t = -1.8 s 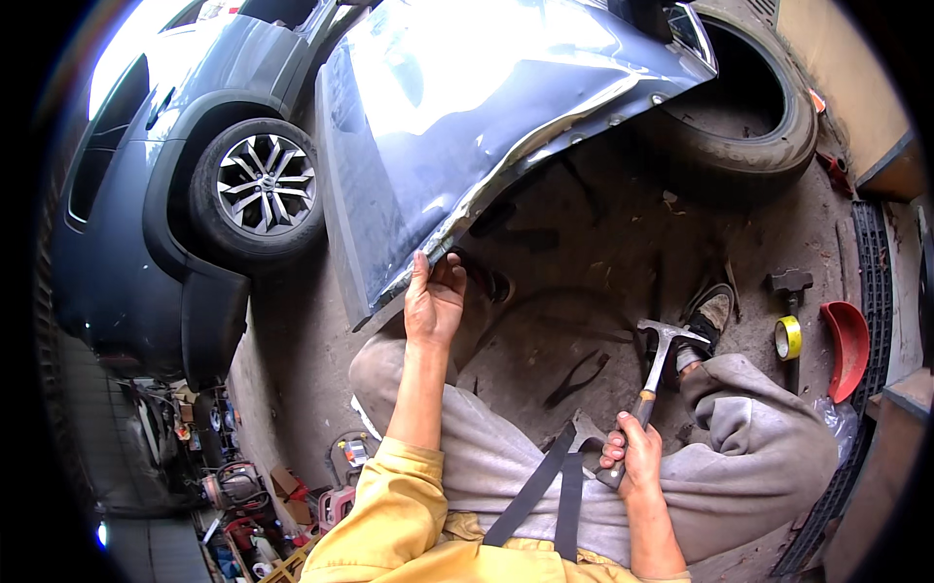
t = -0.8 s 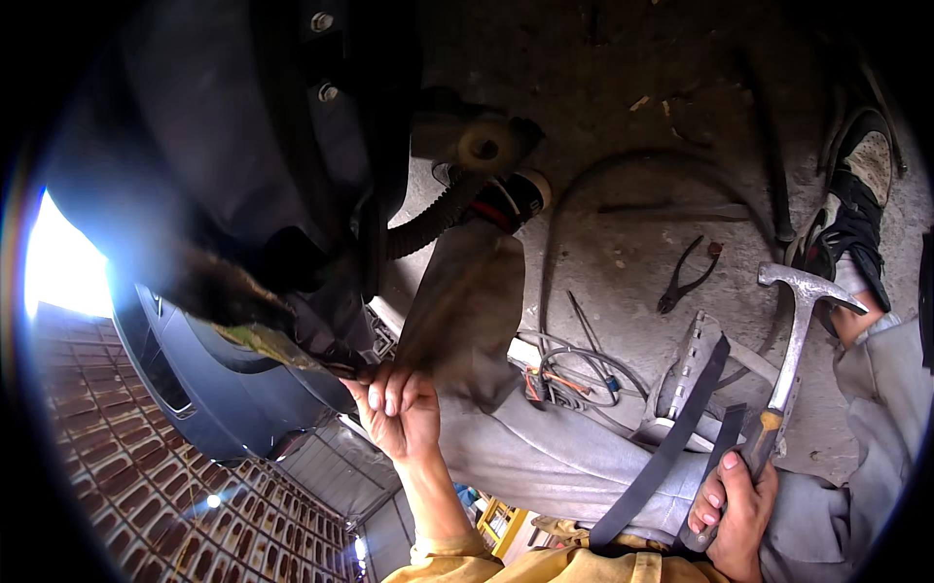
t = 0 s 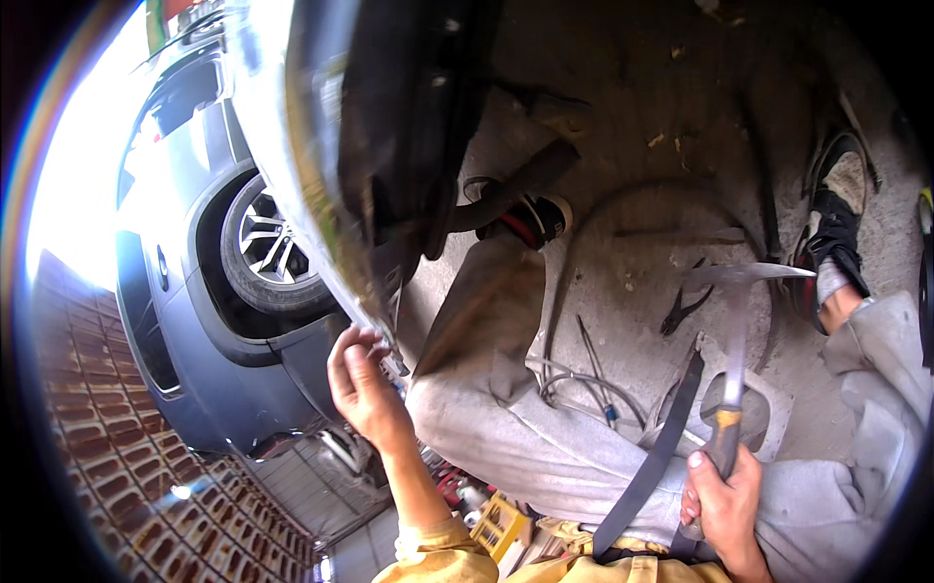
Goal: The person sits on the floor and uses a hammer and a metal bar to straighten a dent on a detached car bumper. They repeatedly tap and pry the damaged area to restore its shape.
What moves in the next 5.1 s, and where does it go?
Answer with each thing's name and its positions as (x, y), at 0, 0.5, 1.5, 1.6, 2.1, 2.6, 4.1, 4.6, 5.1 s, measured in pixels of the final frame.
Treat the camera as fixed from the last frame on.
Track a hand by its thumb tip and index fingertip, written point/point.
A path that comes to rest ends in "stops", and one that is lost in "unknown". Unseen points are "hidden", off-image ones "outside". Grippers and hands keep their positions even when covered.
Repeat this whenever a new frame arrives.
hammer with dark grip: (733, 386) (638, 461) (171, 526) (153, 581) (567, 383) (700, 327) (722, 303) stops
flat metal chisel bar: (680, 235) (680, 235) (680, 235) (680, 235) (680, 235) (680, 235) (461, 344) (527, 322) (419, 362)
left hand: (353, 348)/(361, 332) (419, 381)/(405, 370) (396, 336)/(405, 309) (395, 341)/(404, 315) (398, 331)/(405, 305) (413, 323)/(405, 303) (363, 313)/(344, 278) (344, 326)/(318, 270) (343, 315)/(316, 260)
right hand: (698, 455)/(701, 468) (625, 476)/(640, 468) (252, 570)/outside outside (581, 426)/(637, 418) (699, 341)/(717, 346) (480, 354)/(486, 338) (466, 338)/(473, 331) (401, 384)/(405, 377)

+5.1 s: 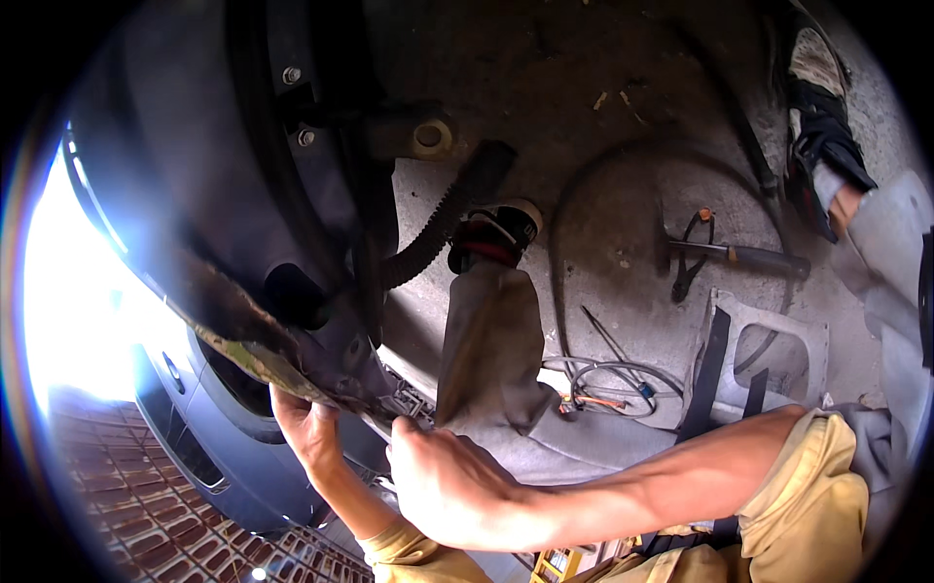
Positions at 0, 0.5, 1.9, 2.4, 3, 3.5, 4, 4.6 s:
flat metal chisel bar: (401, 436) (402, 424) (444, 425) (402, 456) (419, 435) (432, 479) (462, 466) (456, 497)
left hand: (322, 400)/(289, 345) (349, 367)/(269, 312) (347, 378)/(259, 297) (338, 399)/(239, 334) (345, 376)/(272, 286) (281, 346)/(289, 312) (350, 349)/(344, 357) (348, 353)/(378, 347)
right hand: (394, 458)/(400, 447) (401, 423)/(423, 425) (427, 427)/(405, 417) (385, 469)/(374, 447) (408, 441)/(393, 427) (405, 446)/(407, 454) (482, 461)/(457, 421) (459, 489)/(441, 463)

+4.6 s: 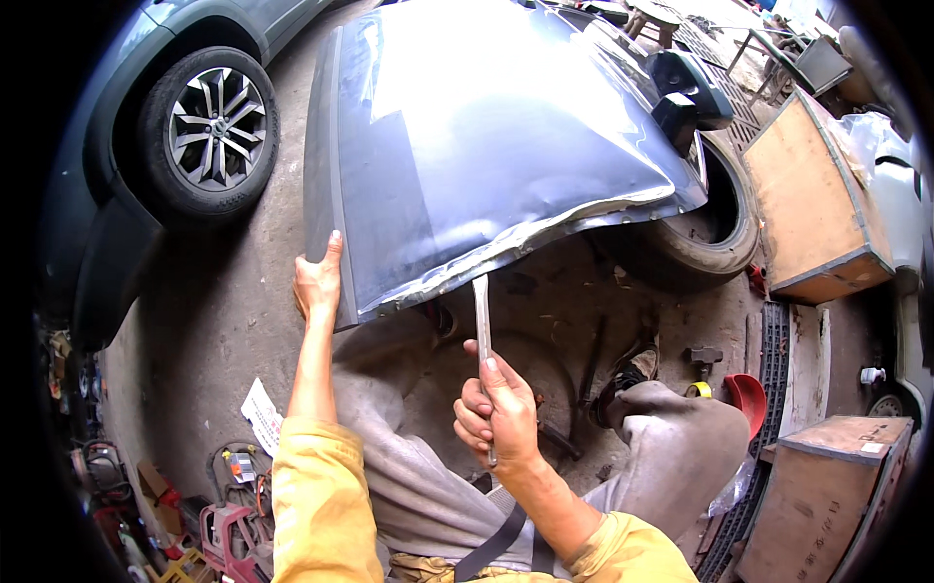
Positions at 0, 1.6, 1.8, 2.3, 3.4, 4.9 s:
flat metal chisel bar: (486, 364) (514, 324) (497, 337) (517, 340) (518, 337) (521, 344)
left hand: (341, 234)/(314, 260) (340, 235)/(312, 263) (342, 234)/(313, 262) (340, 233)/(312, 260) (327, 233)/(300, 264) (318, 233)/(314, 263)
right hand: (493, 360)/(467, 345) (511, 336)/(516, 319) (495, 351)/(486, 352) (522, 353)/(501, 347) (525, 344)/(500, 340) (525, 318)/(504, 320)

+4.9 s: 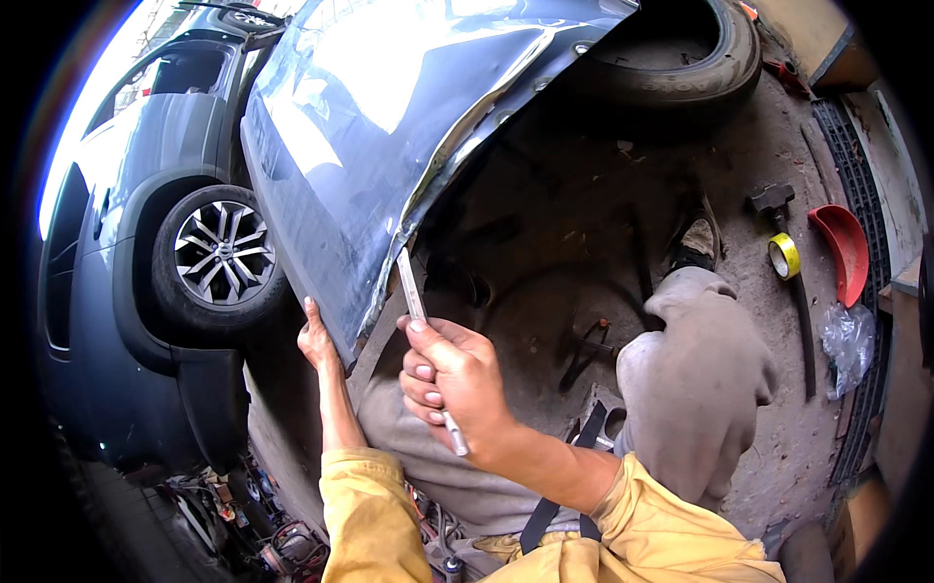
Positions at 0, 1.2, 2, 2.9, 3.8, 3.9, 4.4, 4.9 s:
flat metal chisel bar: (428, 347) (415, 334) (447, 317) (459, 328) (468, 315) (476, 314) (478, 312) (531, 301)
left hand: (310, 300)/(330, 316) (313, 300)/(332, 321) (309, 299)/(328, 317) (308, 301)/(321, 323) (326, 295)/(332, 313) (326, 294)/(332, 311) (328, 293)/(314, 313) (405, 268)/(384, 248)
right hand: (415, 321)/(400, 332) (403, 301)/(396, 325) (432, 295)/(415, 300) (434, 308)/(423, 323) (450, 303)/(450, 308) (457, 302)/(459, 305) (470, 312)/(472, 324) (522, 296)/(511, 303)

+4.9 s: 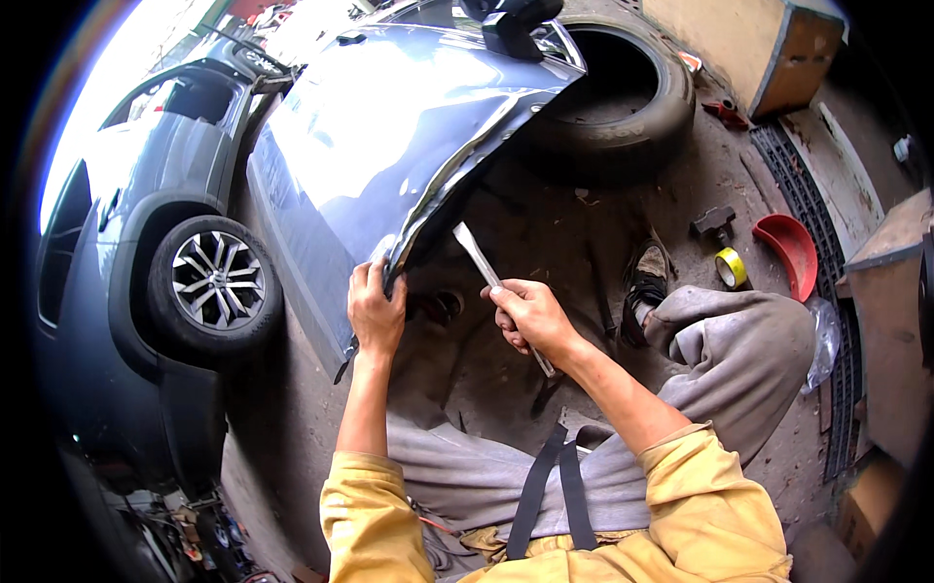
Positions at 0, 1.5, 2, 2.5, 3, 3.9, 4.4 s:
flat metal chisel bar: (501, 296) (471, 282) (434, 276) (438, 282) (445, 304) (402, 325) (396, 324)
left hand: (399, 275)/(383, 258) (409, 255)/(400, 230) (403, 249)/(395, 227) (391, 259)/(389, 232) (397, 261)/(387, 244) (356, 255)/(356, 275) (366, 254)/(364, 276)
right hand: (494, 290)/(485, 300) (478, 287)/(453, 276) (427, 264)/(415, 266) (431, 277)/(418, 277) (441, 301)/(426, 308) (391, 312)/(390, 322) (385, 306)/(384, 312)

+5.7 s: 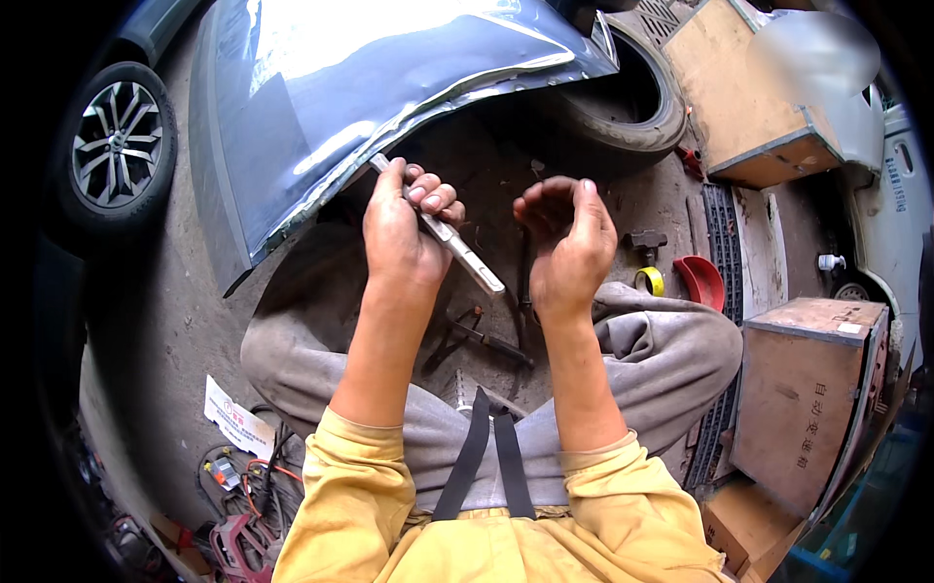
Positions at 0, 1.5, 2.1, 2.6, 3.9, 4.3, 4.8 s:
hammer with dark grip: (486, 341) (619, 382) (525, 315) (512, 307) hidden (495, 360) (495, 360)
flat metal chisel bar: (438, 224) (438, 200) (447, 205) (474, 215) (439, 244) (434, 229) (415, 192)
left hand: (398, 156)/(407, 174) (400, 156)/(420, 166) (408, 156)/(428, 169) (405, 178)/(433, 176) (270, 212)/(290, 192) (243, 286)/(251, 263) (212, 252)/(234, 238)
right hand: (598, 183)/(546, 190) (534, 350)/(539, 361) (491, 332)/(503, 347) (507, 303)/(519, 306) (454, 289)/(462, 280) (458, 263)/(462, 241) (444, 210)/(464, 220)

